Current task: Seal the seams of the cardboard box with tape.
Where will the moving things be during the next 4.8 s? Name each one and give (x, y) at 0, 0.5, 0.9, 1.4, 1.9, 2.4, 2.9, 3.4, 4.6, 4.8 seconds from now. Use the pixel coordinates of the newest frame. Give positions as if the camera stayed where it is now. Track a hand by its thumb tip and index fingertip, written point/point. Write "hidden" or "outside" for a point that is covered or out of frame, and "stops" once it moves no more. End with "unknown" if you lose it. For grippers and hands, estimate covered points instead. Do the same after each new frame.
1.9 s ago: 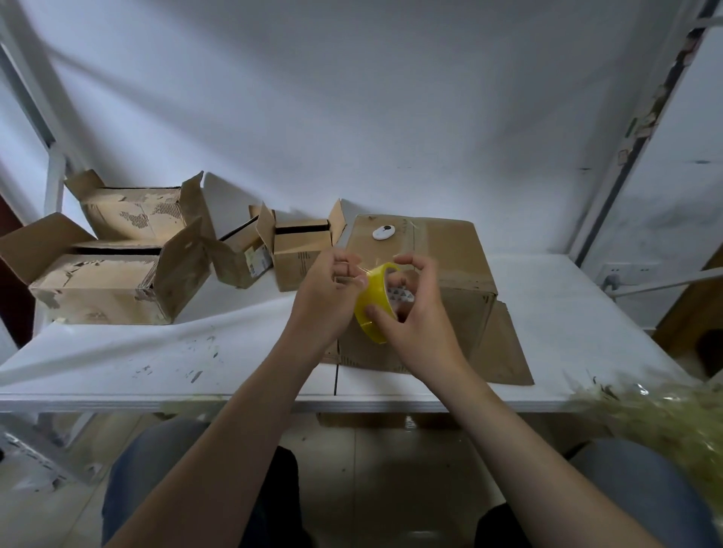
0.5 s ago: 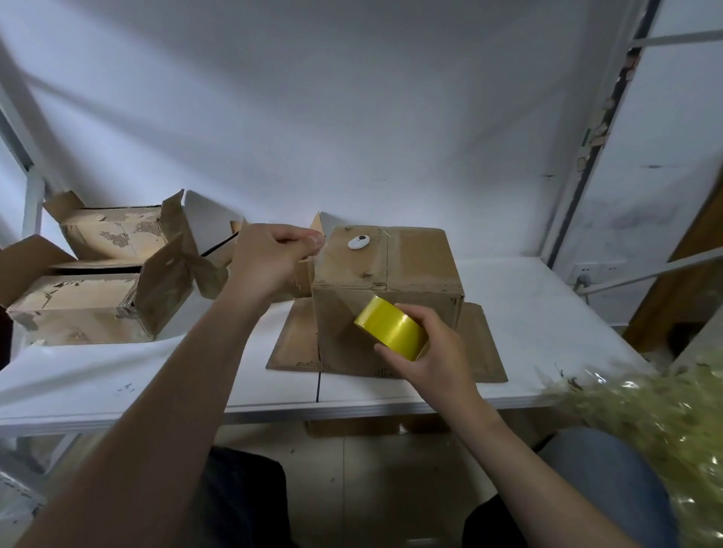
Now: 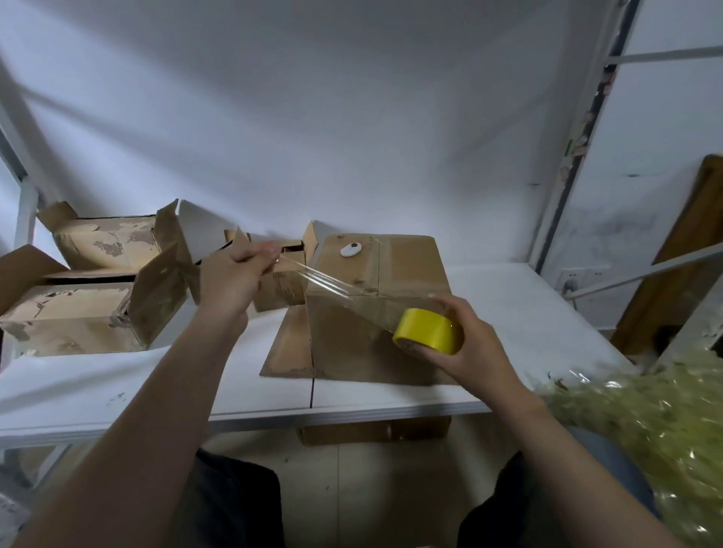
yellow tape roll: (427, 332) (475, 316) (486, 298) (483, 301) (471, 306) (471, 307) (475, 305) (470, 307) (497, 311) (497, 311)
left hand: (276, 245)/(275, 241) (270, 265)/(269, 260) (273, 278)/(268, 276) (283, 287)/(283, 286) (301, 283)/(303, 285) (300, 284)/(286, 279) (470, 309)/(455, 277) (384, 275)/(380, 252) (320, 272)/(314, 258) (319, 269)/(315, 251)
right hand: (412, 351)/(426, 303) (466, 338)/(454, 302) (482, 319)/(466, 298) (485, 320)/(471, 298) (468, 317)/(457, 299) (460, 316)/(456, 298) (466, 312)/(458, 295) (459, 320)/(454, 295) (400, 268)/(412, 249) (385, 280)/(391, 254)

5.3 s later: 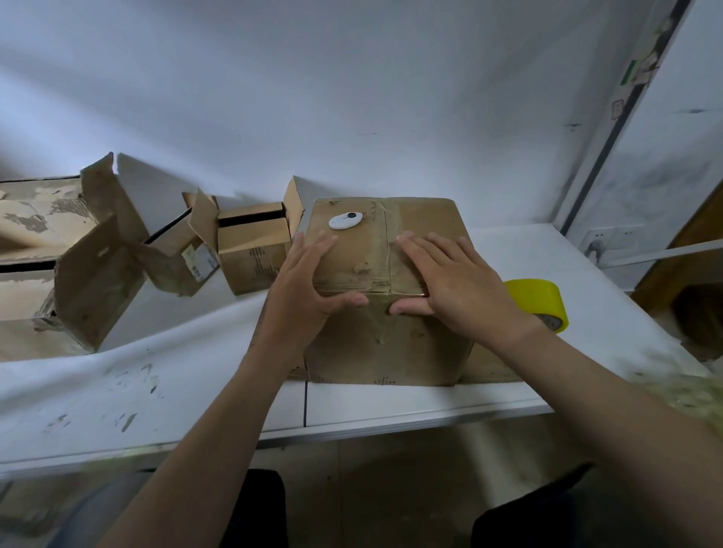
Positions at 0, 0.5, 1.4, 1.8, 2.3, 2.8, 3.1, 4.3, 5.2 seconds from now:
yellow tape roll: (538, 306) (538, 306) (421, 343) (401, 340) (407, 364) (384, 334) stops
large cardboard box: (382, 292) (382, 292) (293, 315) (293, 318) (293, 319) (290, 308) (313, 326) (440, 304) (427, 272)
small white oval cutter: (346, 220) (346, 220) (346, 220) (346, 220) (346, 220) (346, 220) (346, 220) (346, 220) (426, 218)
left hand: (370, 293)/(332, 235) (316, 265)/(289, 255) (377, 319)/(366, 289) (391, 323)/(365, 288) (373, 337)/(350, 308) (376, 339)/(350, 310) (377, 381)/(355, 348) (392, 304)/(396, 257) (396, 271)/(357, 218)
right hand: (389, 305)/(403, 239) (433, 287)/(471, 237) (417, 376)/(412, 330) (393, 366)/(389, 333) (405, 363)/(393, 312) (343, 254)/(351, 224) (373, 272)/(383, 238) (470, 255)/(497, 238) (419, 216)/(418, 210)

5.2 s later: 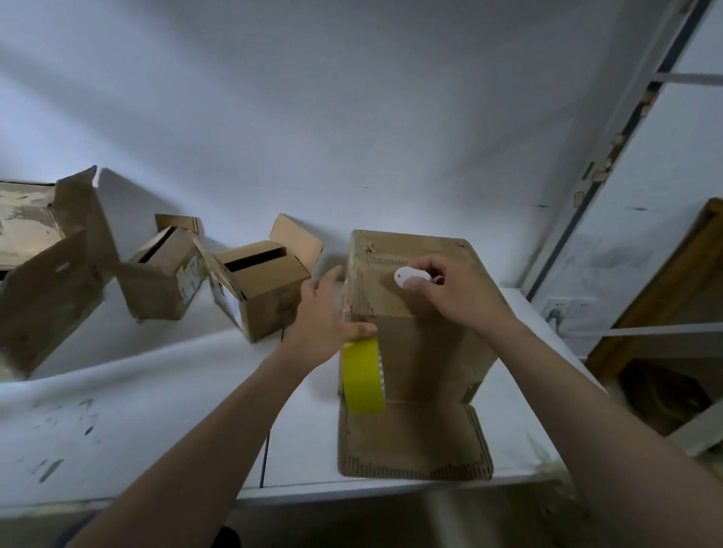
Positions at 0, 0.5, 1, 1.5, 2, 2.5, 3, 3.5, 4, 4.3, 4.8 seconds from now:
yellow tape roll: (363, 374) (363, 377) (365, 384) (366, 397) (363, 398) (363, 401) (357, 407) (341, 405) (323, 386) (319, 389) (316, 399)
small white oval cutter: (412, 277) (360, 305) (349, 309) (345, 334) (338, 350) (394, 357) (398, 350) (392, 279) (409, 278) stops
left hand: (379, 326)/(346, 268) (356, 341)/(348, 342) (367, 343)/(356, 338) (369, 351)/(366, 349) (366, 354)/(366, 352) (369, 355)/(363, 349) (361, 358)/(355, 354) (348, 358)/(340, 359) (327, 343)/(319, 345) (326, 347)/(317, 340) (326, 376)/(324, 355)
right hand: (407, 275)/(407, 269) (382, 295)/(389, 294) (375, 302)/(367, 303) (369, 332)/(361, 325) (354, 348)/(356, 345) (408, 363)/(404, 356) (405, 351)/(406, 349) (397, 270)/(410, 275) (346, 320)/(348, 299) (367, 341)/(360, 291) (331, 364)/(330, 361)

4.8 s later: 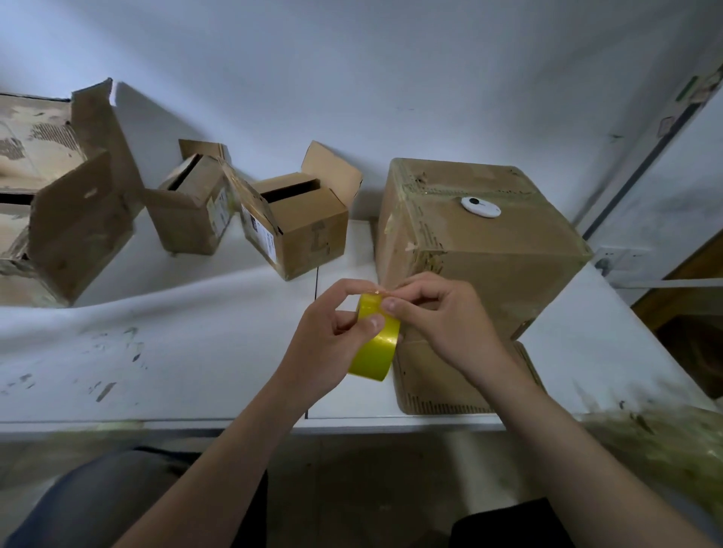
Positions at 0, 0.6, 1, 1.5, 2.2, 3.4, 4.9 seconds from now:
yellow tape roll: (374, 337) (379, 345) (381, 356) (386, 369) (381, 346) (226, 316) (254, 318)
large cardboard box: (474, 260) (474, 260) (474, 260) (474, 260) (474, 260) (474, 260) (532, 262)
small white oval cutter: (480, 207) (480, 207) (480, 207) (480, 207) (480, 207) (460, 210) hidden
left hand: (380, 314)/(377, 291) (390, 319)/(362, 308) (382, 318)/(373, 313) (375, 312)/(375, 316) (386, 320)/(365, 283) (302, 295)/(291, 275) (440, 226)/(424, 242)
right hand: (385, 301)/(385, 297) (384, 300)/(385, 304) (382, 308)/(382, 314) (389, 321)/(405, 300) (394, 311)/(407, 317) (454, 216)/(462, 214) (533, 231)/(555, 231)

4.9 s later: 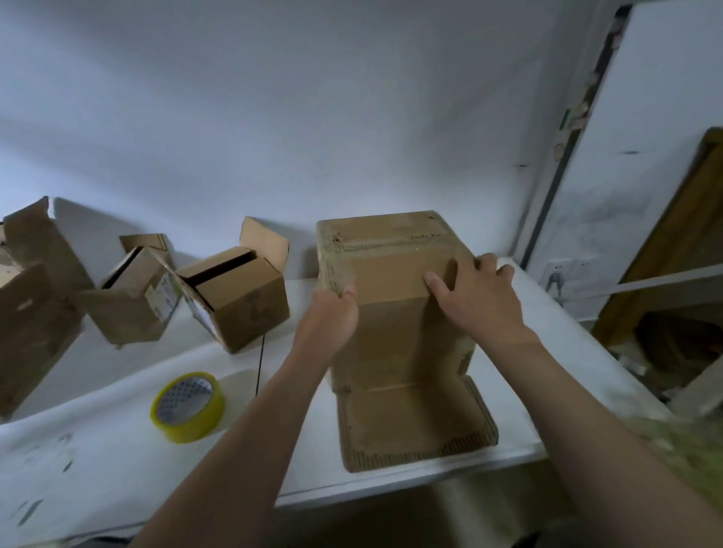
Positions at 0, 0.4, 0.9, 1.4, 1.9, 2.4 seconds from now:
large cardboard box: (395, 316) (407, 312) (427, 179) (379, 348) (408, 290) (408, 294)
left hand: (346, 284)/(339, 299) (351, 276)/(350, 250) (337, 149)/(259, 99) (297, 273)/(300, 288) (335, 324)/(342, 244) (354, 322)/(354, 268)
right hand: (432, 274)/(460, 268) (438, 265)/(470, 228) (469, 189)/(544, 131) (477, 261)/(475, 295) (496, 315)/(519, 286) (462, 325)/(475, 267)

